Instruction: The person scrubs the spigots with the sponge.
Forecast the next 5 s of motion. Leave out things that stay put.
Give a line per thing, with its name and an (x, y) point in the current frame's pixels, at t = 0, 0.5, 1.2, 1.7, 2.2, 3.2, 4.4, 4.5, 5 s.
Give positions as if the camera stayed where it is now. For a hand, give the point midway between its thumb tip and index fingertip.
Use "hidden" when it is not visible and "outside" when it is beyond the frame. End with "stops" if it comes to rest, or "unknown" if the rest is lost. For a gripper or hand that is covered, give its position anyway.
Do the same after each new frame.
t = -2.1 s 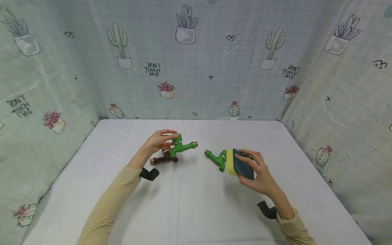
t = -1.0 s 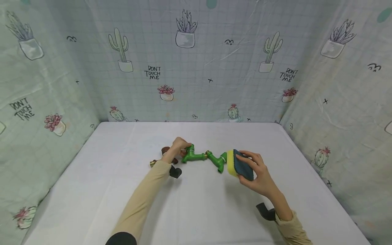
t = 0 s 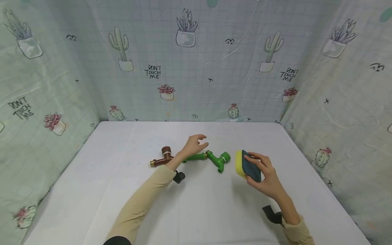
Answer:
green spigot: (218, 161) (223, 162) (224, 161) (222, 158) (216, 164) (207, 167) (206, 160) (205, 159) (206, 164)
yellow and blue sponge: (248, 165) (254, 167) (253, 168) (242, 166) (231, 164) (226, 166) (215, 177) (217, 175) (230, 160)
left hand: (206, 141) (227, 166) (228, 162) (217, 151) (212, 157) (200, 153) (194, 153) stops
right hand: (245, 167) (251, 169) (251, 170) (239, 168) (227, 167) (219, 170) (209, 181) (210, 180) (226, 163)

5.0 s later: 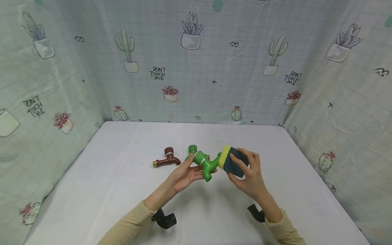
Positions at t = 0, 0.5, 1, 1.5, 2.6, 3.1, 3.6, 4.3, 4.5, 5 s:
green spigot: (209, 165) (208, 169) (210, 174) (208, 174) (206, 167) (207, 163) (209, 174) (206, 167) (205, 169) (212, 168)
yellow and blue sponge: (233, 161) (226, 170) (231, 170) (229, 172) (237, 168) (221, 180) (227, 166) (222, 173) (221, 173) (232, 161)
left hand: (197, 154) (199, 154) (204, 163) (204, 166) (200, 157) (197, 154) (202, 160) (197, 155) (201, 157) (203, 159)
right hand: (228, 165) (221, 176) (223, 174) (223, 177) (233, 171) (216, 183) (219, 169) (215, 178) (214, 178) (226, 164)

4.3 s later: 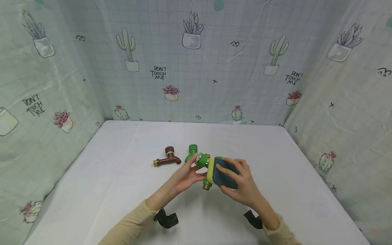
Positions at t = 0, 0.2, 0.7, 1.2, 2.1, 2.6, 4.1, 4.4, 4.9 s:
green spigot: (206, 167) (206, 169) (213, 168) (210, 167) (209, 167) (212, 169) (202, 159) (202, 156) (206, 162)
yellow and blue sponge: (223, 172) (222, 173) (233, 161) (229, 166) (226, 170) (234, 163) (219, 177) (222, 175) (232, 165)
right hand: (216, 177) (215, 177) (227, 164) (222, 171) (221, 174) (229, 166) (212, 183) (217, 179) (227, 170)

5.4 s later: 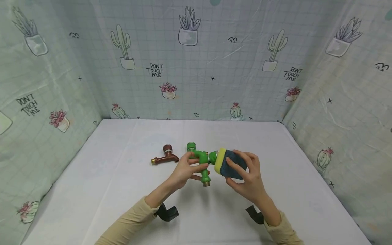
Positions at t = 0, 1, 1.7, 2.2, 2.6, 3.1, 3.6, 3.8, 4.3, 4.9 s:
green spigot: (205, 162) (202, 167) (201, 168) (202, 164) (198, 167) (202, 172) (204, 166) (204, 168) (207, 182) (209, 177)
yellow and blue sponge: (230, 164) (225, 169) (223, 166) (223, 169) (221, 171) (225, 166) (223, 167) (225, 166) (220, 169) (223, 167)
left hand: (203, 161) (202, 163) (202, 165) (199, 160) (198, 163) (203, 171) (203, 165) (205, 168) (209, 175) (208, 177)
right hand: (225, 169) (218, 173) (217, 171) (216, 177) (214, 175) (219, 169) (219, 174) (221, 172) (217, 175) (219, 172)

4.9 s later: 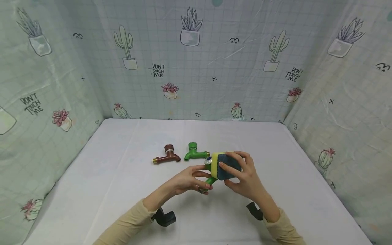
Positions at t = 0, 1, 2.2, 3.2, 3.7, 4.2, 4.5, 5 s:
green spigot: (211, 176) (210, 172) (209, 172) (204, 173) (202, 173) (202, 171) (204, 170) (203, 156)
yellow and blue sponge: (225, 166) (231, 167) (229, 172) (225, 175) (220, 173) (220, 174) (226, 176) (245, 177)
left hand: (210, 177) (203, 171) (207, 165) (203, 165) (203, 164) (200, 160) (198, 157) (192, 149)
right hand: (221, 172) (226, 172) (225, 179) (218, 182) (213, 181) (214, 182) (220, 182) (237, 180)

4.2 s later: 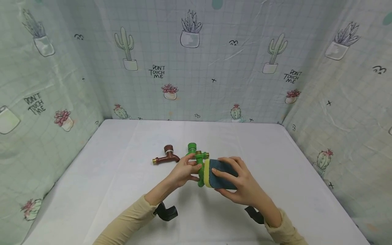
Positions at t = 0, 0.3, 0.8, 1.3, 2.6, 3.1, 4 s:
green spigot: (202, 171) (203, 170) (203, 156) (201, 162) (199, 172) stops
yellow and blue sponge: (220, 174) (225, 176) (243, 176) (247, 177) (241, 174) (243, 173) (237, 168)
left hand: (199, 160) (198, 158) (192, 149) (190, 156) (183, 169) (176, 171) (169, 160)
right hand: (213, 181) (219, 182) (236, 180) (240, 181) (234, 178) (237, 177) (232, 171)

